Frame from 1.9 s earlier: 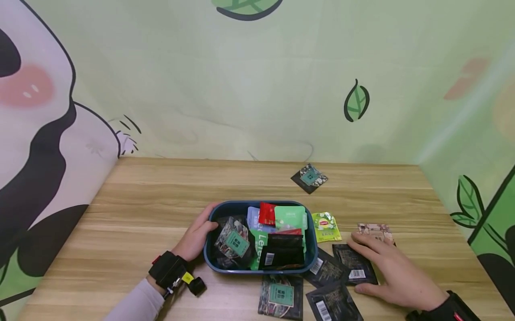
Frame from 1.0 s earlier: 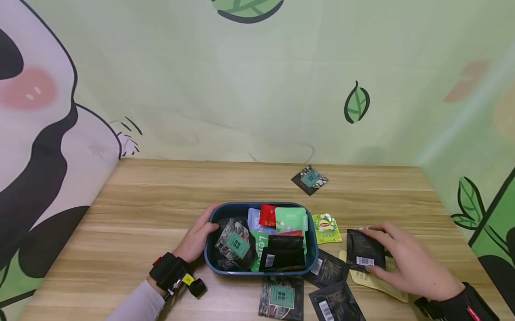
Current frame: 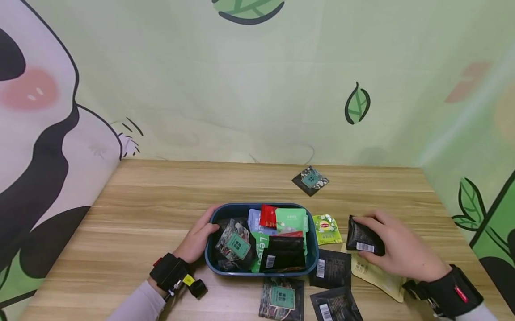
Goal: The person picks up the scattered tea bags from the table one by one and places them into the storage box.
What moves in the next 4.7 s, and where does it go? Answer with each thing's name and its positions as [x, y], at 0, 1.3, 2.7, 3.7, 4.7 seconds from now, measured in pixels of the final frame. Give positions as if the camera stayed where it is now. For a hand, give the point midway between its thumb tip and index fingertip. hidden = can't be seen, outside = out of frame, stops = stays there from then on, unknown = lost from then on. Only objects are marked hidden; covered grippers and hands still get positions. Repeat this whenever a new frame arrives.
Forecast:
black tea bag with barcode: [365, 238] [231, 242] stops
pink and black tea bag: [377, 234] [377, 234] [373, 238] [370, 235] [287, 216]
right hand: [344, 230] [246, 236] [357, 226] [358, 229] [286, 214]

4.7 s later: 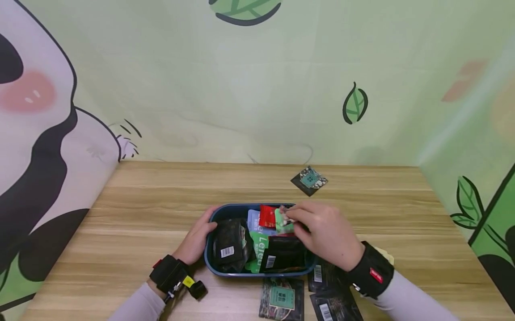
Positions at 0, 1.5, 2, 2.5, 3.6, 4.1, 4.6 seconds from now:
pink and black tea bag: [286, 217] [203, 176] stops
pale yellow bottle-shaped pouch: [387, 257] hidden [358, 259] [359, 258] [274, 224] stops
right hand: [285, 214] [302, 226] [345, 249] [353, 252] [278, 218] [300, 240] [321, 282]

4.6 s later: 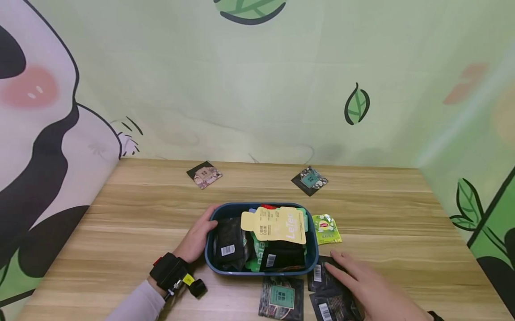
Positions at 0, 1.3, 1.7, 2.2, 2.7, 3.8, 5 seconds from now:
black tea bag with barcode: [333, 307] [331, 314] [320, 287] [291, 246] [281, 246] stops
right hand: [321, 282] [320, 302] [312, 274] [289, 239] [283, 227] [310, 219] [311, 221]

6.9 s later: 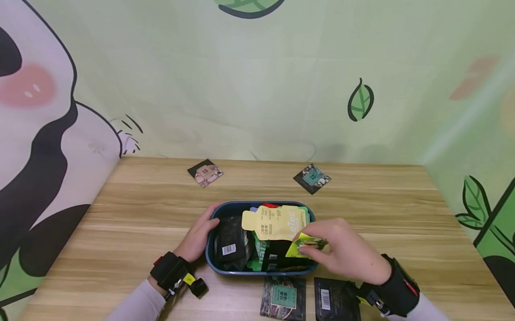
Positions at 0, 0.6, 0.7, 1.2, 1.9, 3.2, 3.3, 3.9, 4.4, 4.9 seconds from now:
black tea bag with barcode: [336, 300] [336, 300] [336, 300] [336, 300] [336, 299] [333, 289] [333, 286] [348, 233] [285, 227] [243, 232]
right hand: [292, 242] [285, 240] [286, 239] [309, 246] [323, 285] [325, 291] [326, 288] [339, 238] [287, 234] [246, 235]

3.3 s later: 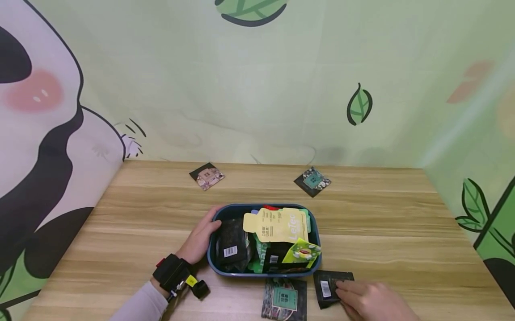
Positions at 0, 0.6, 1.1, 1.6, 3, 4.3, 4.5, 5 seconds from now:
black tea bag with barcode: [334, 288] [348, 235] [286, 229] [243, 234] [238, 213] stops
black floral tea bag with teal label: [312, 181] [312, 181] [312, 181] [312, 181] [312, 181] [313, 189] [317, 190] [308, 191]
right hand: [327, 289] [340, 240] [288, 235] [247, 237] [297, 179] [309, 188] [311, 187] [300, 189]

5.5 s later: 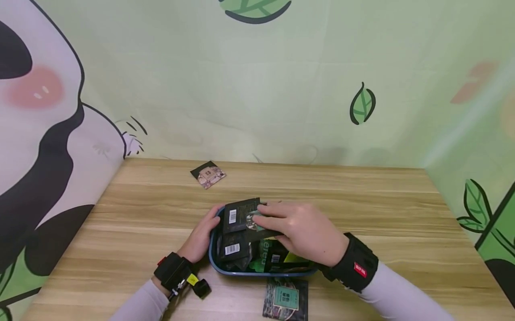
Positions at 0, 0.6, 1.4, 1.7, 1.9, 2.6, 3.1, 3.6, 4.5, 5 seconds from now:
black floral tea bag with teal label: [259, 224] [236, 241] stops
dark patterned tea bag with green label: [286, 299] [286, 299] [286, 299] [286, 299] [285, 299] [283, 299] [285, 299] [273, 308] [259, 229] [257, 232]
right hand: [261, 220] [247, 236] [277, 293] [280, 313] [277, 318] [271, 304] [273, 303] [267, 312] [259, 226] [256, 238]

